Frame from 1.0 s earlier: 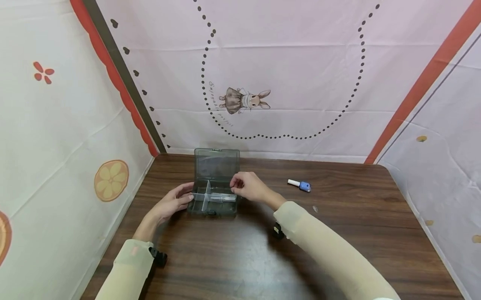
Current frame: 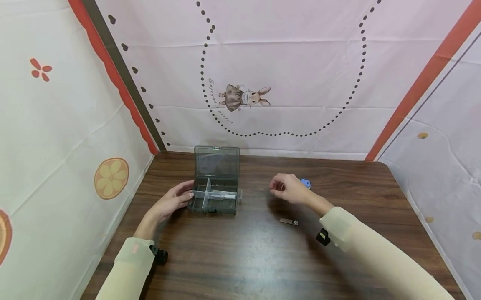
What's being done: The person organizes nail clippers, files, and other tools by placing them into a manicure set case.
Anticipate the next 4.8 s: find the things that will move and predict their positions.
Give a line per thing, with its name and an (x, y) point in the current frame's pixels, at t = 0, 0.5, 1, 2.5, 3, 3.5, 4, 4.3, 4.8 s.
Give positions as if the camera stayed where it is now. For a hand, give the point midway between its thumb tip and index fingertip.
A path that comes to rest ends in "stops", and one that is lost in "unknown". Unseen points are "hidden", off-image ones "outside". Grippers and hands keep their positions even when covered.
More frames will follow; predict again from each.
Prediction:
right hand: (268, 191) (279, 200) (288, 207) (288, 224) stops

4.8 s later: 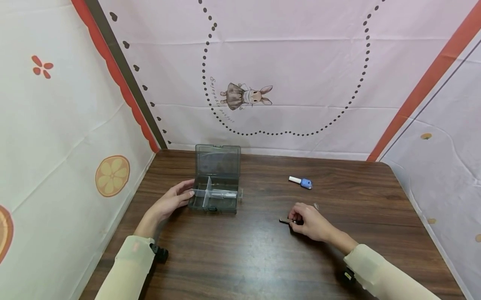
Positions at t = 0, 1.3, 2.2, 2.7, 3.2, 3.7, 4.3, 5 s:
silver nail clipper: (287, 220) (271, 214) (250, 201) (230, 191) (213, 185) (204, 183) (203, 186) (200, 190)
right hand: (288, 223) (271, 215) (249, 204) (231, 194) (213, 188) (202, 184) (200, 185) (209, 183)

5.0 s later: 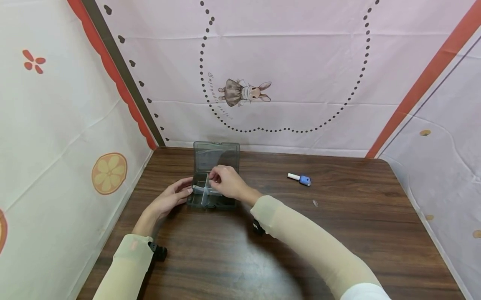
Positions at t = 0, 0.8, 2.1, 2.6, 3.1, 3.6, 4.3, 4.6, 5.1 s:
right hand: (207, 181) (233, 183) (282, 177) (295, 176) (301, 176) (302, 178) (301, 181) stops

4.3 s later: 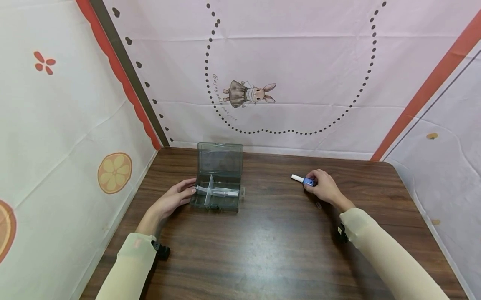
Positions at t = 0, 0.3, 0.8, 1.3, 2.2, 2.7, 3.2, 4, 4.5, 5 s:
blue nail polish bottle with white cap: (304, 181) (304, 180) (304, 181) (305, 181) (305, 181) (305, 181) (305, 181) (295, 178) (273, 178) (251, 181)
right hand: (304, 183) (304, 184) (304, 184) (304, 184) (304, 185) (304, 185) (304, 185) (292, 183) (271, 181) (249, 184)

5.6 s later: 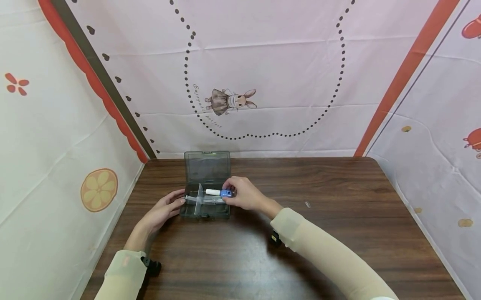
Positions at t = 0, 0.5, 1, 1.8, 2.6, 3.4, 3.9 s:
blue nail polish bottle with white cap: (220, 193) (213, 200) (212, 203) (213, 205) (216, 208) stops
right hand: (220, 196) (213, 202) (211, 205) (211, 207) (218, 204) (257, 196) (283, 195)

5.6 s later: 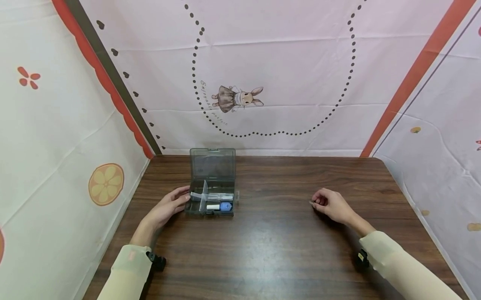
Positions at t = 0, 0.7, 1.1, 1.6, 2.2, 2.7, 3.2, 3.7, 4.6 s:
small clear nail tip: (311, 203) (312, 202) (311, 202) (291, 202) (262, 201) (241, 199) (223, 197) hidden hidden
right hand: (311, 204) (311, 204) (310, 204) (290, 204) (260, 203) (238, 200) (221, 198) (206, 200) (189, 205)

